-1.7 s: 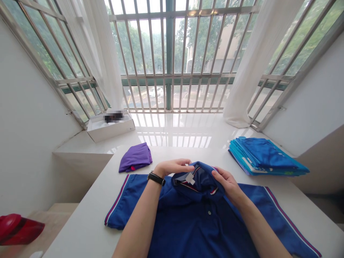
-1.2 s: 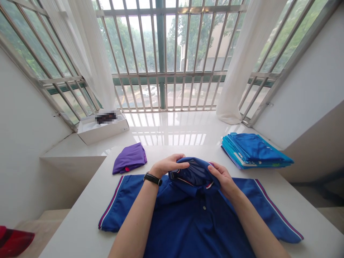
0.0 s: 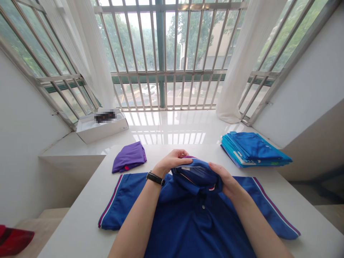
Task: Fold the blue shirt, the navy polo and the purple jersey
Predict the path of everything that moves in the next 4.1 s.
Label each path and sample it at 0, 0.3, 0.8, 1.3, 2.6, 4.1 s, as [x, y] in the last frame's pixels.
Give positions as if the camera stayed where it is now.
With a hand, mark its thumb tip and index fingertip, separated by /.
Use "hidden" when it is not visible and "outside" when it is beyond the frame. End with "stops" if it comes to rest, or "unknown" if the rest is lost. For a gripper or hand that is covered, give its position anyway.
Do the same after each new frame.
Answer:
left hand: [195, 161]/[189, 160] [190, 160]/[183, 165] [188, 162]/[184, 162] [201, 173]/[196, 169] [198, 158]/[190, 161] [200, 155]/[194, 157]
right hand: [208, 162]/[201, 165] [214, 160]/[209, 163] [217, 157]/[212, 160] [212, 170]/[206, 173] [212, 157]/[207, 159] [195, 171]/[202, 182]

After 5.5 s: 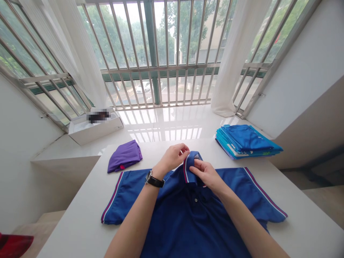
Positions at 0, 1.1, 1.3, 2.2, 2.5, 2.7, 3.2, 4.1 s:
left hand: [188, 152]/[190, 153] [183, 167]/[186, 166] [183, 166]/[184, 165] [183, 162]/[179, 162] [185, 164]/[180, 164] [180, 161]/[181, 160] [172, 148]/[175, 147] [179, 171]/[180, 168]
right hand: [189, 166]/[184, 163] [190, 169]/[188, 169] [185, 180]/[187, 175] [205, 156]/[203, 159] [200, 169]/[203, 170] [203, 174]/[204, 172] [211, 157]/[208, 155] [198, 171]/[197, 172]

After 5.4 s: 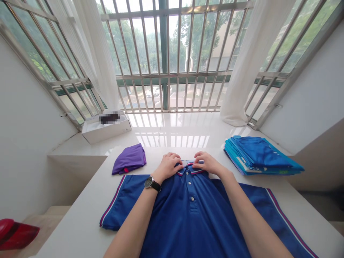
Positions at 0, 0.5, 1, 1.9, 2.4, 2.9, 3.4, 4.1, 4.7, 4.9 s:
navy polo shirt with striped trim: [193, 221] [192, 222] [190, 229] [192, 227] stops
left hand: [183, 167]/[182, 166] [185, 167]/[183, 168] [155, 175]/[155, 172] [181, 166]/[184, 166] [184, 166]/[182, 170] [184, 168]/[183, 170] [187, 165]/[186, 168] [199, 171]/[195, 172] [199, 169]/[195, 170] [191, 158]/[188, 161]
right hand: [192, 166]/[194, 166] [190, 168]/[191, 168] [190, 168]/[192, 168] [192, 168]/[194, 168] [193, 167]/[193, 171] [192, 171]/[191, 172] [191, 170]/[192, 171] [205, 168]/[202, 167] [204, 164]/[205, 162] [205, 163]/[205, 161]

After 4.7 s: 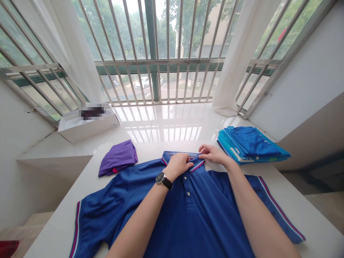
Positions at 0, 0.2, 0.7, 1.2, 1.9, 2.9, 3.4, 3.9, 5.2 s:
left hand: [193, 163]/[189, 164] [185, 153]/[182, 156] [175, 155]/[174, 154] [177, 158]/[173, 155] [174, 155]/[175, 156] [167, 157]/[165, 154] [166, 156]/[164, 157] [202, 167]/[200, 157] [202, 167]/[201, 155]
right hand: [199, 157]/[199, 155] [199, 156]/[199, 154] [185, 157]/[183, 158] [185, 158]/[185, 159] [186, 158]/[183, 157] [190, 151]/[188, 153] [194, 162]/[196, 159] [244, 168]/[241, 169] [301, 192]/[299, 197]

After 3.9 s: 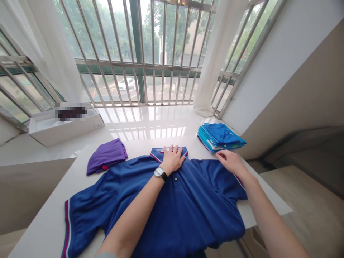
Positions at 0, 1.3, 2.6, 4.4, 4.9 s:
left hand: [186, 156]/[183, 149] [185, 156]/[185, 147] [192, 167]/[186, 152] [189, 159]/[188, 160] [195, 162]/[191, 155]
right hand: [216, 154]/[215, 155] [252, 167]/[252, 171] unknown

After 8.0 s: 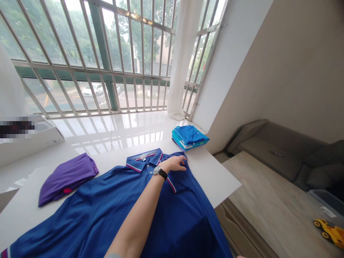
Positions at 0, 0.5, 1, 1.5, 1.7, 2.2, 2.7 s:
left hand: [185, 171]/[187, 161] [167, 166]/[167, 159] [168, 164]/[167, 162] [169, 171]/[166, 166] [169, 171]/[163, 173] [163, 171]/[157, 175] [160, 171]/[155, 170]

